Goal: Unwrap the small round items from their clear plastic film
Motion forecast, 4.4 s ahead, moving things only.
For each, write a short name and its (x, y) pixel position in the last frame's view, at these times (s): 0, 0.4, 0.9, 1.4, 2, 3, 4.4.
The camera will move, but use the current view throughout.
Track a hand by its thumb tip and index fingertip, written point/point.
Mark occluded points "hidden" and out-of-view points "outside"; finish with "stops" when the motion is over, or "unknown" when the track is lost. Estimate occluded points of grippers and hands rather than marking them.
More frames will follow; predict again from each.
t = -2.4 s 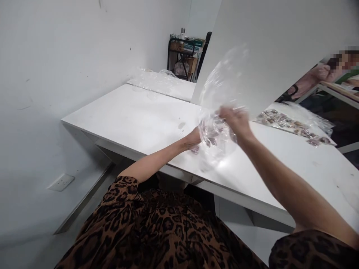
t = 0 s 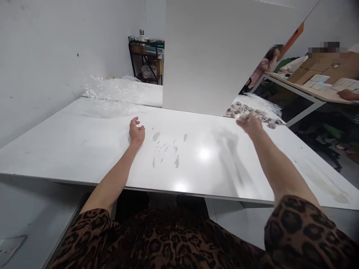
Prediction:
clear plastic bundle with small round items: hidden hidden (155, 90) (155, 90) (152, 107) (176, 131) (185, 146)
left hand: (142, 127)/(138, 118) (143, 127)/(139, 118) (139, 127)/(136, 118) (145, 114)/(145, 108) (161, 109)/(161, 104) (159, 119)/(158, 123) (168, 131)/(170, 132)

